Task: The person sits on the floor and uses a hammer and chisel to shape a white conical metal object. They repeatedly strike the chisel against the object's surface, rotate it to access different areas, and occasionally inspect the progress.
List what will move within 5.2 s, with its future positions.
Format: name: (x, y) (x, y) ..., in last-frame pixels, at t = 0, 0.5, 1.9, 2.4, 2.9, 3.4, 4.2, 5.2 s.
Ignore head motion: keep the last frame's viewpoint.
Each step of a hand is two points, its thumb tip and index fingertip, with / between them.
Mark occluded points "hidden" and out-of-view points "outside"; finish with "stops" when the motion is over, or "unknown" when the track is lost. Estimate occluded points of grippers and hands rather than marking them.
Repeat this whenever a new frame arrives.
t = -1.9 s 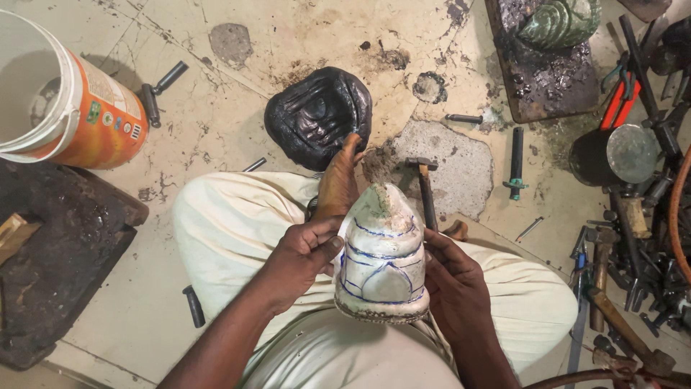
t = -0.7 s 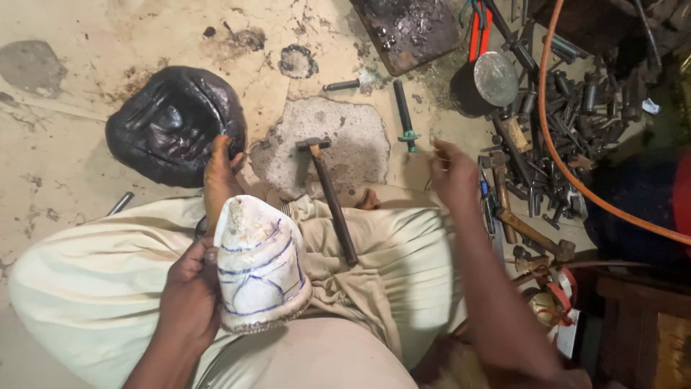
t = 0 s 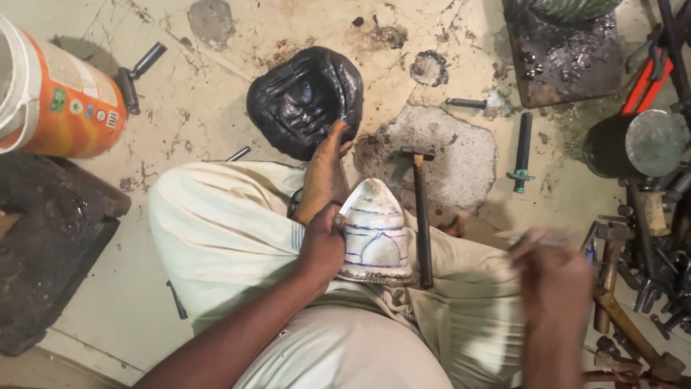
thin green pencil: (531, 238) (408, 269) (395, 269) (390, 273) (398, 267) (403, 258) (426, 251) (426, 257)
left hand: (339, 230)/(351, 222) (340, 217)/(347, 202) (338, 226)/(347, 201) (338, 224)/(347, 204) (338, 225)/(345, 202) (333, 226)/(340, 192) (334, 219)/(344, 202) (334, 217)/(341, 213)
right hand: (534, 239)/(535, 240) (399, 272)/(398, 252) (384, 268)/(381, 252) (381, 274)/(378, 258) (386, 263)/(386, 246) (391, 259)/(390, 243) (415, 252)/(411, 237) (413, 258)/(412, 247)

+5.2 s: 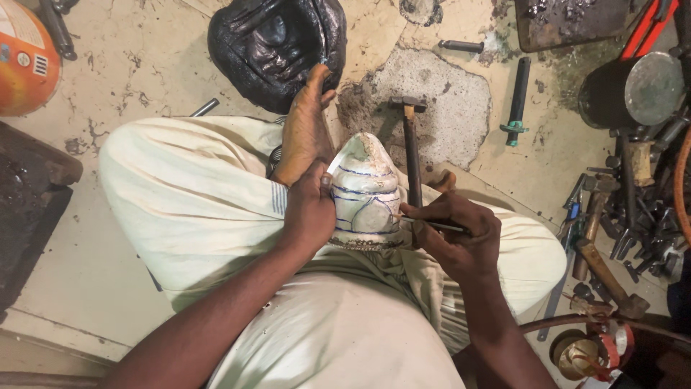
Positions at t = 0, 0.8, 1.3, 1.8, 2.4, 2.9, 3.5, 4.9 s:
thin green pencil: (430, 224) (431, 229) (433, 232) (432, 225) (433, 222) (439, 226) (422, 241) (395, 251)
left hand: (326, 181)/(333, 177) (326, 175)/(335, 175) (327, 175)/(337, 173) (327, 184)/(336, 178) (326, 181)/(336, 177) (326, 184)/(336, 176) (332, 179)/(339, 170) (325, 196)/(340, 164)
right hand: (415, 225)/(414, 213) (417, 230)/(415, 220) (419, 233)/(417, 227) (420, 226)/(416, 213) (419, 223)/(413, 208) (430, 227)/(425, 219) (413, 245)/(414, 225) (379, 247)/(384, 230)

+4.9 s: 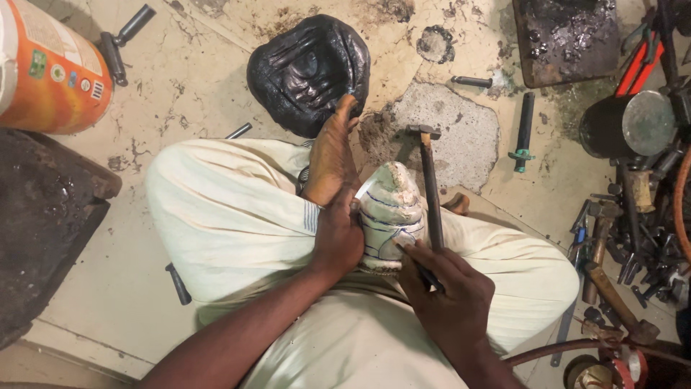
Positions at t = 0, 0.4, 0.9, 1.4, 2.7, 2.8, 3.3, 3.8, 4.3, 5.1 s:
white conical metal piece with blue markings: (391, 217) (393, 212) (390, 213) (391, 216) (385, 219) (383, 220) (398, 242) (395, 244) (390, 248) (369, 251)
thin green pencil: (419, 267) (415, 277) (414, 277) (458, 247) (458, 228) (461, 226) (444, 241) hidden hidden (431, 234)
left hand: (348, 215)/(363, 185) (348, 216)/(358, 179) (347, 214)/(358, 182) (354, 199)/(360, 188) (355, 199)/(367, 204) (356, 199)/(366, 204) (369, 214)/(386, 214) (361, 203)/(378, 217) (351, 202)/(370, 221) (325, 205)/(366, 209)
right hand: (403, 263)/(408, 246) (400, 268)/(403, 254) (400, 269)/(402, 252) (453, 245)/(449, 230) (431, 255)/(434, 223) (434, 254)/(438, 219) (447, 261)/(428, 220) (440, 231)/(413, 226) (434, 235)/(411, 230) (439, 264)/(418, 236)

